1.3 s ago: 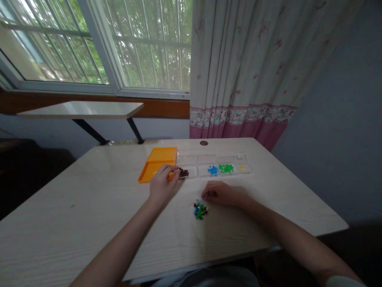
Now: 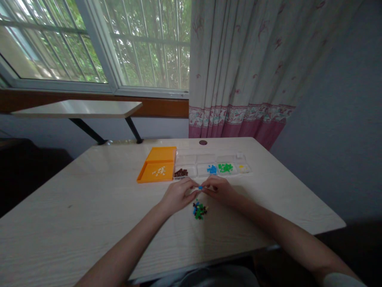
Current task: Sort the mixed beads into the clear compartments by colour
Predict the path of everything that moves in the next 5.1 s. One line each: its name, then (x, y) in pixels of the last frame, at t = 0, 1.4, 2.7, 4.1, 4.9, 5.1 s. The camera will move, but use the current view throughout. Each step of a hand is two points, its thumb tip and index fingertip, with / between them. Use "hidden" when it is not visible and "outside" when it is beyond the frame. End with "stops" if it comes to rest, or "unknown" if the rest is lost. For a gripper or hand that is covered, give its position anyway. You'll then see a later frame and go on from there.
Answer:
blue bead: (201, 188) (203, 184) (211, 176) hidden hidden hidden
brown bead: (194, 205) (194, 205) (194, 204) (198, 187) (200, 185) (201, 185)
left hand: (197, 192)/(199, 189) (192, 197)/(196, 199) (190, 204)/(195, 203) (200, 185)/(200, 190) (200, 187)/(201, 185) (198, 186)/(201, 185)
right hand: (204, 190)/(202, 188) (209, 185)/(204, 186) (213, 179)/(212, 181) (202, 190)/(201, 186) stops

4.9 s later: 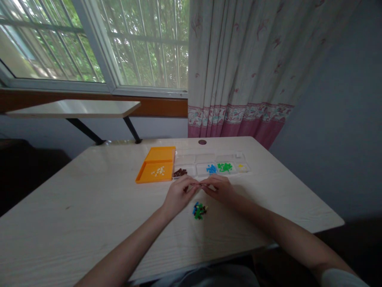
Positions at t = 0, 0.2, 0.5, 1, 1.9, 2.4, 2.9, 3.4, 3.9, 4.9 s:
brown bead: (199, 185) (200, 184) (192, 177) (181, 170) hidden hidden hidden hidden hidden hidden
white bead: (207, 207) (207, 207) (207, 207) (205, 206) (201, 192) (194, 178) (181, 170) (165, 170) hidden hidden
green bead: hidden hidden hidden hidden hidden hidden hidden hidden (201, 202) (200, 192)
left hand: (199, 186)/(200, 185) (198, 186)/(200, 185) (189, 178)/(190, 178) (180, 171)/(180, 172) (200, 194)/(201, 194) (191, 181)/(192, 181) (178, 173)/(179, 172) (164, 171)/(164, 171) (191, 194)/(195, 197) (198, 194)/(198, 193)
right hand: (204, 188)/(200, 185) (203, 187)/(199, 184) (208, 203)/(206, 202) (209, 207)/(206, 205) (204, 193)/(204, 193) (206, 192)/(205, 190) (207, 193)/(206, 192) (209, 199)/(205, 199) (208, 204)/(202, 204) (205, 192)/(203, 192)

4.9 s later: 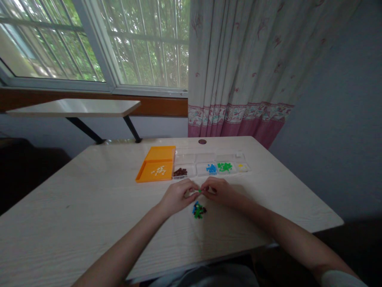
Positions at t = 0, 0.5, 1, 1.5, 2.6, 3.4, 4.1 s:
green bead: (200, 191) (208, 177) (222, 165) hidden hidden hidden hidden
blue bead: hidden hidden hidden hidden (202, 186) (211, 173) hidden
blue bead: hidden hidden hidden hidden hidden (193, 203) (197, 192)
left hand: (198, 194)/(197, 192) (198, 198)/(195, 198) (195, 197)/(195, 198) (191, 197)/(194, 198) (194, 195)/(195, 197) (189, 203)/(192, 205) (192, 192)/(195, 193)
right hand: (204, 192)/(202, 191) (212, 179)/(211, 179) (223, 167)/(221, 166) (224, 166)/(221, 166) (205, 187)/(204, 188) (214, 174)/(212, 173) (209, 181)/(206, 179)

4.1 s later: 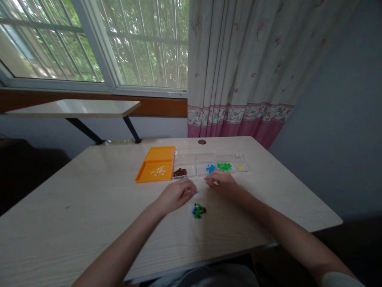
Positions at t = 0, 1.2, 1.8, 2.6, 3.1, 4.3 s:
blue bead: (196, 192) (213, 172) (214, 165) hidden hidden hidden
brown bead: hidden (195, 204) (196, 198) (198, 193) (199, 191) (180, 170)
left hand: (192, 192)/(195, 193) (192, 205)/(196, 206) (193, 197)/(195, 200) (195, 193)/(197, 197) (197, 193)/(200, 191) (178, 172)/(179, 171)
right hand: (208, 181)/(205, 180) (215, 172)/(212, 172) (216, 166)/(215, 165) (201, 195)/(199, 195) (203, 192)/(201, 192) (208, 202)/(205, 202)

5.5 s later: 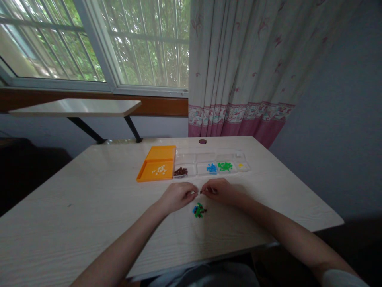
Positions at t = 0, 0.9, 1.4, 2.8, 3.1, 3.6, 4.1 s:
brown bead: (201, 192) (189, 177) (187, 173) hidden hidden hidden hidden
brown bead: (206, 210) (206, 210) (205, 210) (201, 190) (200, 191) (192, 176) (192, 176)
left hand: (195, 194)/(198, 194) (187, 180)/(188, 178) (185, 177)/(186, 174) (197, 193)/(199, 190) (197, 193)/(199, 192) (190, 180)/(191, 176) (190, 179)/(191, 176)
right hand: (206, 193)/(202, 192) (209, 205)/(206, 204) (210, 211)/(206, 209) (203, 190)/(203, 193) (202, 190)/(203, 193) (205, 203)/(202, 202) (208, 204)/(201, 204)

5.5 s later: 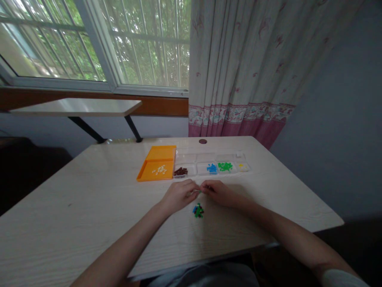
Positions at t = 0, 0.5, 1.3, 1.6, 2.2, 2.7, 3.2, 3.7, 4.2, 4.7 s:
green bead: (200, 189) (200, 188) (206, 181) (207, 180) (225, 163) hidden hidden hidden hidden hidden
green bead: hidden hidden hidden hidden (198, 200) (198, 199) (199, 187) (210, 176) (217, 171) (220, 166)
left hand: (196, 192)/(199, 192) (196, 190)/(198, 191) (197, 200)/(194, 204) (193, 199)/(196, 202) (193, 196)/(197, 198) (194, 199)/(200, 200) (198, 187)/(199, 190) (190, 200)/(192, 202) (187, 204)/(192, 206) (191, 198)/(194, 199)
right hand: (202, 189)/(201, 194) (202, 191)/(201, 188) (208, 182)/(208, 182) (209, 181)/(209, 181) (226, 165)/(225, 164) (219, 172)/(216, 172) (203, 191)/(200, 189) (212, 177)/(210, 177) (218, 171)/(217, 171) (222, 168)/(220, 167)

